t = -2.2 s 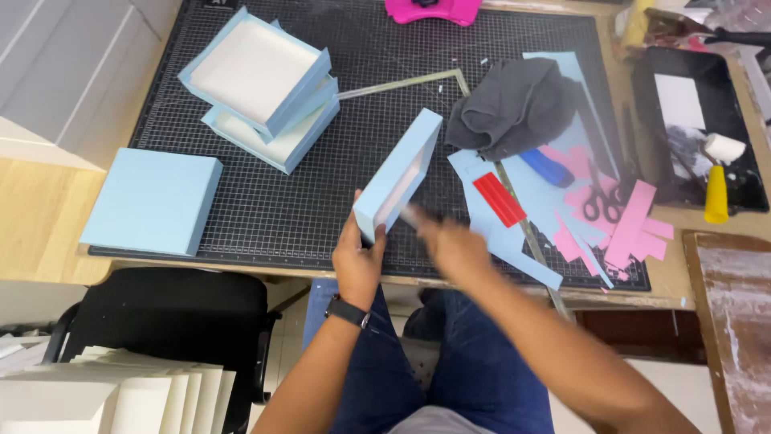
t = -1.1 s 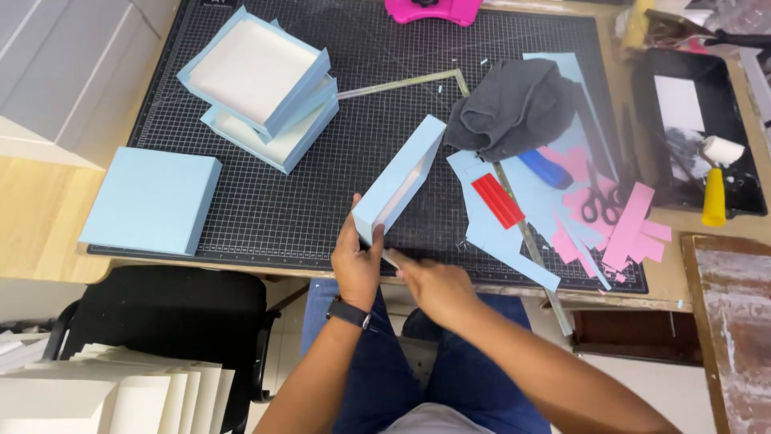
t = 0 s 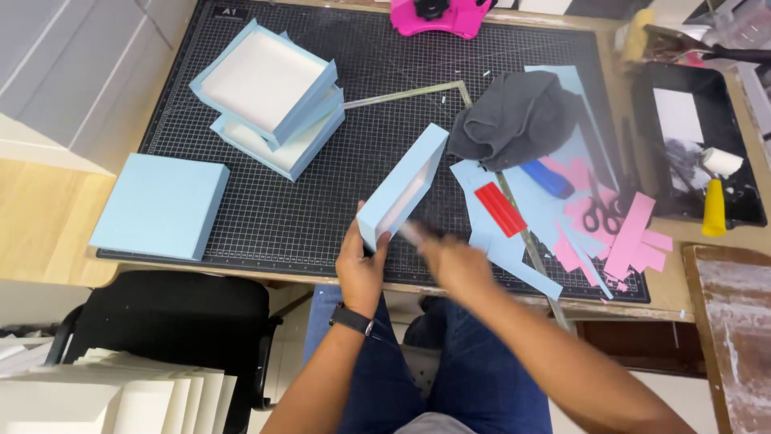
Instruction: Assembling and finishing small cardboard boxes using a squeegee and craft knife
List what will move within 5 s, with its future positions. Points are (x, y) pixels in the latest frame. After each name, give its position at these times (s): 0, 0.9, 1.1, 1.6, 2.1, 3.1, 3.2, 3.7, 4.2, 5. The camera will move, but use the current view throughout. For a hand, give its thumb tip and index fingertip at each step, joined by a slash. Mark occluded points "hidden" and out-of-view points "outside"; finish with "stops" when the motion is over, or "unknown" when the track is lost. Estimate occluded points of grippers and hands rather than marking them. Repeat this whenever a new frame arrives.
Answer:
light blue cardboard box lid: (402, 186) (408, 185) (407, 183) (368, 220) (366, 216) (388, 242) (387, 242) (387, 245) (387, 243) (386, 256)
white bone folder: (413, 234) (437, 199) (402, 253) (419, 257) (461, 200) (425, 193) (429, 178) (418, 187) (470, 258) (454, 261)
left hand: (389, 230)/(363, 207) (391, 231)/(364, 205) (392, 229)/(352, 199) (350, 246)/(288, 219) (360, 248)/(366, 233) (424, 251)/(422, 216) (423, 252)/(420, 216) (423, 253)/(420, 216) (418, 256)/(425, 232) (435, 235)/(441, 224)
right hand: (424, 249)/(422, 239) (444, 215)/(442, 196) (403, 270)/(401, 263) (436, 276)/(426, 256) (470, 217)/(465, 195) (435, 203)/(428, 195) (439, 194)/(433, 184) (433, 194)/(422, 185) (483, 284)/(479, 255) (451, 247)/(447, 237)

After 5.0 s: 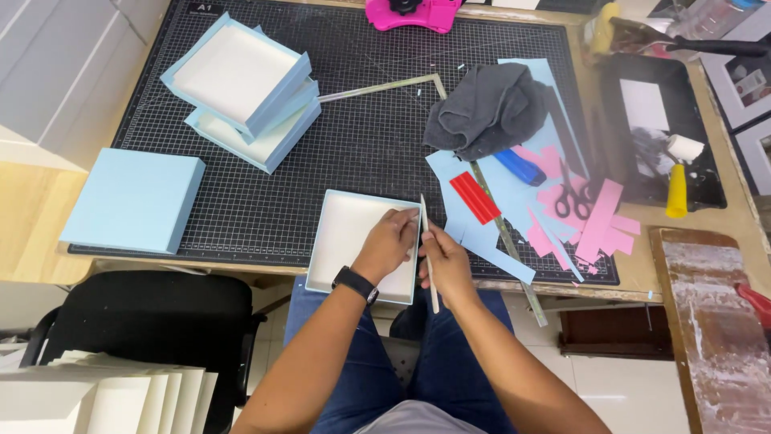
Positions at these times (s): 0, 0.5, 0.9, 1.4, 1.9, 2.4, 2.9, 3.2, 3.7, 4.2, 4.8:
light blue cardboard box lid: (364, 246) (363, 248) (358, 224) (354, 233) (355, 232) (378, 236) (364, 225) (356, 225) (352, 222) stops
white bone folder: (428, 247) (436, 195) (558, 218) (538, 214) stops
red squeegee: (475, 198) (475, 198) (475, 198) (467, 187) (401, 290) (477, 229) (336, 293) (330, 253) (308, 263) (316, 258) (335, 186)
left hand: (411, 224)/(417, 214) (407, 228)/(417, 216) (400, 260)/(413, 242) (372, 293)/(386, 261) (370, 274)/(390, 247) (385, 285)/(376, 267) (377, 278)/(358, 303) (366, 271)/(357, 293) (365, 271)/(361, 280) (366, 265)/(355, 288) (364, 259)/(350, 289)
right hand: (426, 235)/(423, 225) (443, 218)/(443, 211) (501, 200)/(506, 187) (471, 194)/(473, 175) (429, 295)/(406, 283) (471, 230)/(487, 193) (373, 292)/(349, 263) (380, 260)/(346, 232) (369, 271)/(333, 241) (371, 264)/(337, 242) (379, 201)/(349, 179)

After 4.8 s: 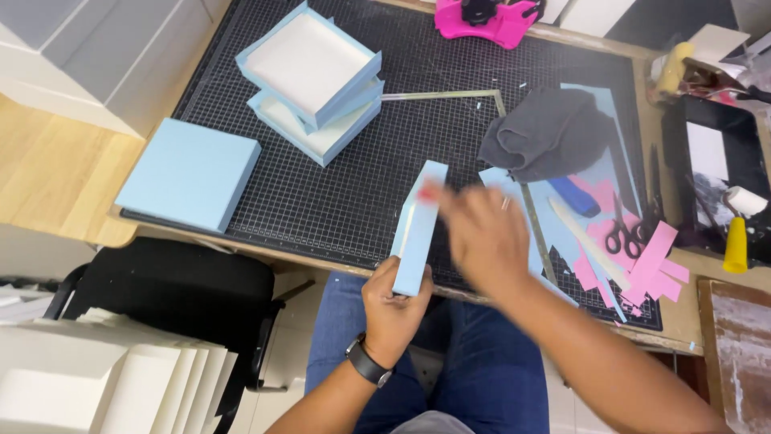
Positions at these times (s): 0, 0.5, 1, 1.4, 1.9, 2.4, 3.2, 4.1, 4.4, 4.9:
light blue cardboard box lid: (418, 225) (418, 227) (404, 230) (405, 224) (405, 206) stops
red squeegee: (428, 193) (429, 176) (539, 197) (494, 202) (466, 151) (450, 147) (467, 269) (491, 209) (488, 208) (478, 172)
left hand: (426, 267)/(409, 295) (425, 267)/(409, 295) (385, 217)/(366, 176) (432, 195)/(425, 179) (423, 181)/(422, 158) stops
right hand: (453, 212)/(428, 185) (457, 194)/(429, 160) (534, 195)/(541, 174) (486, 213)/(490, 200) (473, 168)/(469, 155) (464, 167)/(453, 155) (476, 279)/(459, 269) (467, 222)/(478, 212) (464, 224)/(478, 212) (459, 191)/(475, 179)

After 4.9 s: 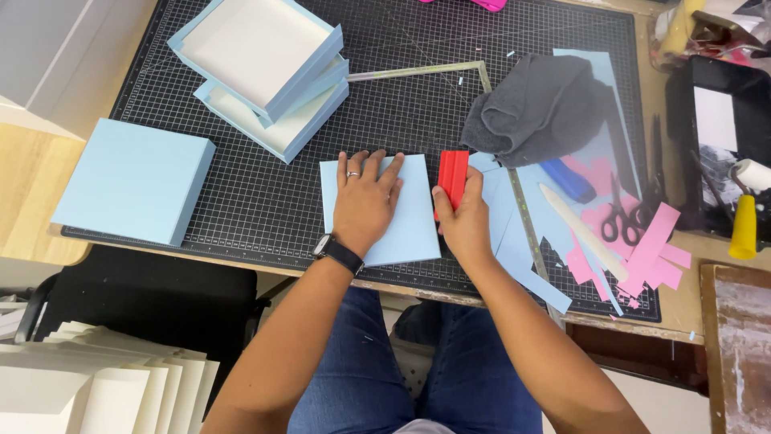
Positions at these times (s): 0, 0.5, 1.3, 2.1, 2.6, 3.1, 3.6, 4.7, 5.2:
light blue cardboard box lid: (379, 210) (379, 210) (379, 210) (378, 210) (377, 210) (378, 210) (376, 208) (372, 216) (381, 232)
red squeegee: (452, 181) (449, 168) (464, 181) (464, 181) (464, 181) (464, 181) (464, 181) (465, 187) (421, 180)
left hand: (399, 181)/(401, 157) (399, 181)/(400, 156) (398, 181)/(397, 157) (397, 182)/(396, 158) (396, 181)/(397, 157) (397, 182)/(397, 157) (394, 180)/(394, 156) (371, 186)/(348, 151) (397, 187)/(387, 166)
right hand: (439, 189)/(457, 173) (445, 188)/(461, 176) (442, 247)/(440, 242) (433, 210)/(433, 209) (430, 189)/(430, 188) (427, 164)/(426, 162) (422, 158)/(421, 155) (460, 193)/(470, 179) (437, 185)/(422, 174)

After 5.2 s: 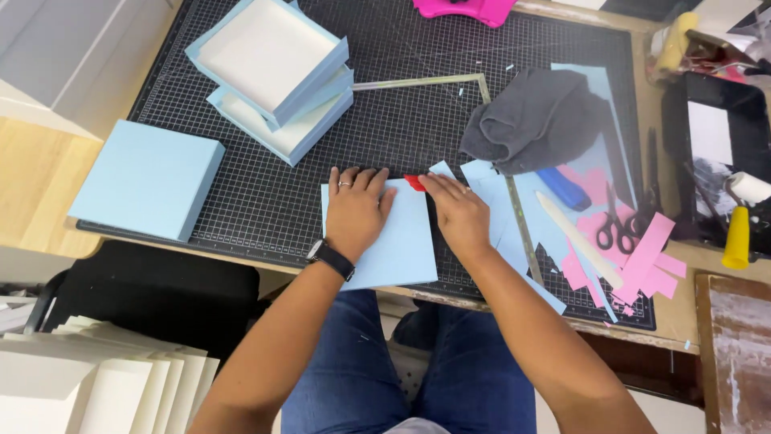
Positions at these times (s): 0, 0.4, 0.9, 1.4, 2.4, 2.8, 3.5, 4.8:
red squeegee: (417, 182) (442, 321) (486, 211) (493, 215) stops
right hand: (434, 189)/(419, 178) (472, 321)/(441, 314) (478, 221)/(482, 211) (441, 280)/(439, 276) (437, 275)/(437, 271) (435, 254)/(434, 251) (430, 214)/(428, 210) (428, 209)/(428, 207)

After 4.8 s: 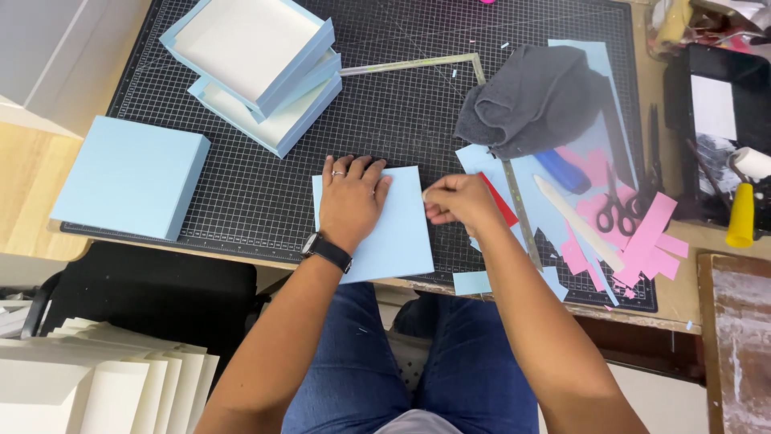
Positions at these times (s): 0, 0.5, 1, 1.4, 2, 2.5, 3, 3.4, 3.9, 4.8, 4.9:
light blue cardboard box lid: (372, 224) (372, 224) (372, 227) (372, 228) (349, 237) (370, 226) stops
red squeegee: (496, 201) (496, 201) (488, 200) (474, 196) (476, 201) (417, 170) (420, 264) (424, 259) (416, 171) (482, 168) (482, 168)
left hand: (390, 178)/(383, 163) (390, 178)/(383, 164) (399, 185)/(387, 158) (442, 233)/(424, 177) (388, 289)/(431, 217) (391, 210)/(388, 168) (390, 192)/(385, 162) (392, 187)/(385, 161) stops
right hand: (425, 198)/(425, 196) (431, 248)/(433, 244) (485, 208)/(504, 195) (472, 208)/(478, 193) (481, 210)/(485, 198) (433, 181)/(424, 167) (446, 273)/(428, 255) (448, 265)/(433, 250) (436, 180)/(422, 168) (435, 270)/(431, 266) (436, 271)/(431, 267)

